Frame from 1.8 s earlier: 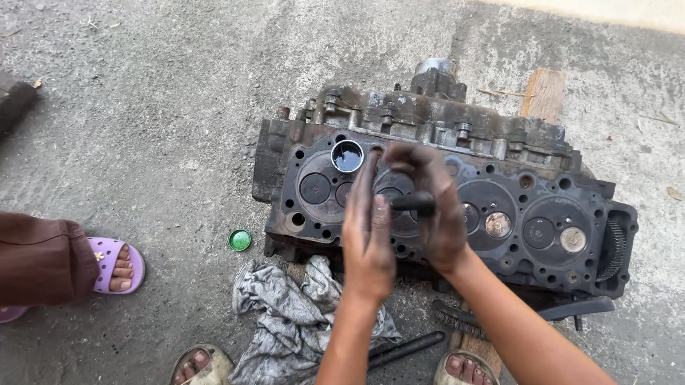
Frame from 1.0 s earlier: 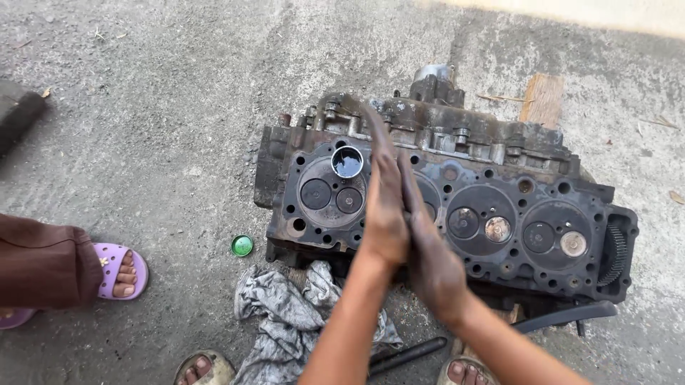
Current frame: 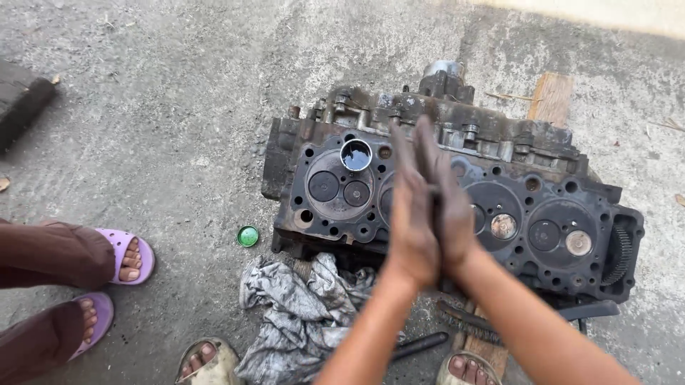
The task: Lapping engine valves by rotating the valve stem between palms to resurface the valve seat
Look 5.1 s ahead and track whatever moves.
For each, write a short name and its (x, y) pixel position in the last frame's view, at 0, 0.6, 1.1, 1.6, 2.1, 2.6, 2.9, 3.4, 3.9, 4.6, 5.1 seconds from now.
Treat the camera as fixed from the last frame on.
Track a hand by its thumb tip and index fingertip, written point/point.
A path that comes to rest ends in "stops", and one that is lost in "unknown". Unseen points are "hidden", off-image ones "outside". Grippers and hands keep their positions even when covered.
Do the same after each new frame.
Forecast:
black valve lapping stick: (431, 191) (427, 203) (424, 203) (421, 205) (428, 208) (434, 212) (439, 214) (437, 201) (436, 189) (459, 196) (434, 191)
stained grey-white rag: (304, 317) (304, 317) (308, 320) (307, 322) (328, 316) stops
left hand: (421, 177)/(403, 125) (425, 233)/(416, 178) (349, 282)/(336, 295) (347, 282)/(334, 301) (419, 161)/(410, 126) (421, 161)/(407, 110) (459, 213)/(439, 157) (411, 154)/(407, 113) (424, 156)/(418, 106) (306, 208)/(284, 198) (302, 207)/(280, 198)
right hand: (440, 167)/(425, 125) (500, 145)/(442, 112) (432, 215)/(423, 194) (425, 217)/(422, 194) (425, 155)/(408, 113) (426, 183)/(417, 135) (448, 153)/(438, 105) (432, 197)/(406, 163) (436, 209)/(431, 168) (453, 176)/(457, 215) (442, 156)/(433, 196)

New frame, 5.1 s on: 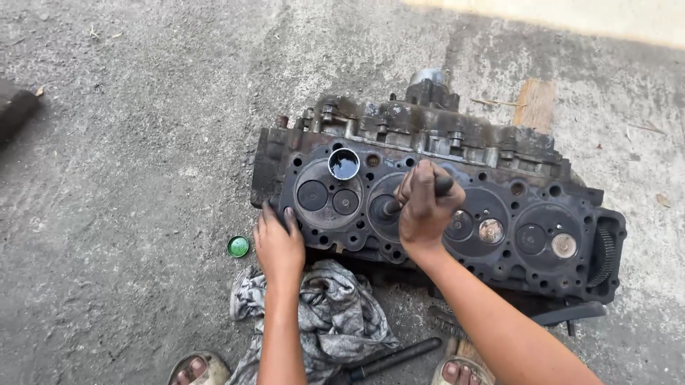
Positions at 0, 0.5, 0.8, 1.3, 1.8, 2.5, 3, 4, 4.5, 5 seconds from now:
black valve lapping stick: (420, 195) (413, 211) (405, 212) (412, 208) (423, 206) (418, 209) (377, 203) (399, 207) (403, 208) (395, 206)
left hand: (289, 213)/(267, 204) (291, 219)/(269, 204) (359, 210)/(355, 182) (398, 210)/(381, 159) (429, 208)/(404, 158) (429, 221)/(407, 169) (364, 163)/(352, 123) (376, 217)/(383, 206) (376, 212)/(384, 207) (403, 175)/(388, 120)
right hand: (427, 159)/(419, 200) (393, 185)/(399, 224) (395, 180)/(395, 220) (439, 197)/(393, 154) (425, 158)/(415, 112) (428, 155)/(414, 111) (393, 211)/(385, 161) (415, 216)/(391, 210) (400, 211)/(390, 205) (407, 174)/(390, 135)

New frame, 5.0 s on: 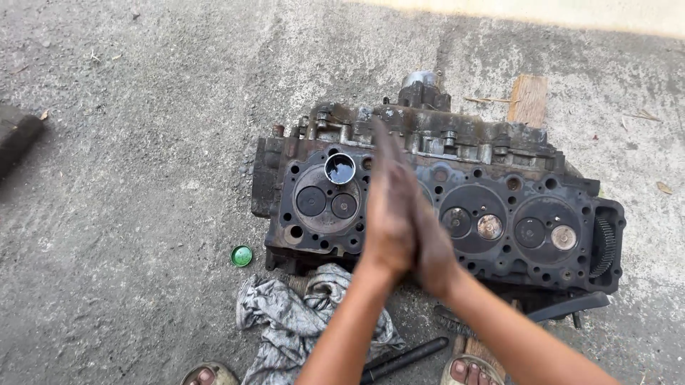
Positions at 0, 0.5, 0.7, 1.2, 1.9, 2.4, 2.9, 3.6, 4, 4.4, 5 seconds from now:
black valve lapping stick: (392, 204) (380, 202) (422, 204) (402, 195) (421, 200) (399, 223) (402, 203) (387, 201) (392, 198) (395, 206) (422, 212)
left hand: (393, 172)/(380, 120) (344, 160)/(336, 113) (435, 215)/(409, 161) (381, 178)/(385, 127) (438, 221)/(413, 165) (375, 192)/(376, 140) (397, 198)/(384, 151) (360, 184)/(362, 135) (385, 186)/(367, 134) (387, 193)/(385, 146) (482, 293)/(434, 227)
right hand: (401, 172)/(383, 135) (388, 208)/(379, 160) (439, 138)/(418, 108) (434, 162)/(412, 125) (446, 142)/(419, 112) (437, 199)/(414, 152) (427, 223)/(401, 175) (414, 210)/(387, 167) (412, 205)/(389, 167) (419, 197)/(396, 161) (468, 140)/(432, 115)

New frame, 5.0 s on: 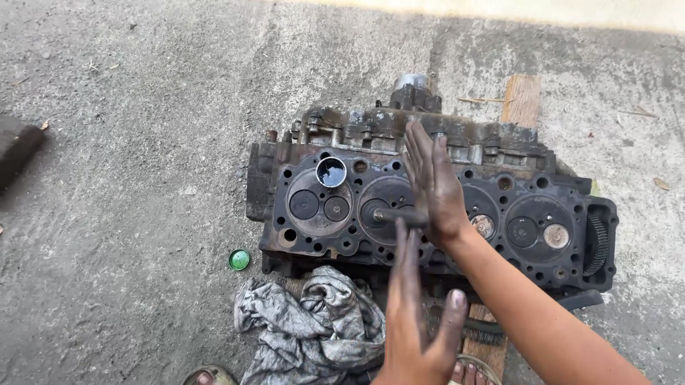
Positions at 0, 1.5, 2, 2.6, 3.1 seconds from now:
black valve lapping stick: (402, 216) (362, 210) (265, 190) (348, 232) (359, 231)
metal engine valve: (376, 215) hidden (399, 198) (379, 180) (375, 181)
stained grey-white rag: (308, 325) (289, 300) (334, 326) (428, 307) (374, 279)
left hand: (459, 294)/(414, 231) (373, 218)/(374, 228) (350, 197)/(333, 205) (361, 227)/(367, 209) (374, 225)/(376, 211)
right hand: (443, 144)/(413, 120) (362, 331)/(370, 323) (395, 291)/(374, 286) (460, 281)/(439, 255) (375, 241)/(382, 231)

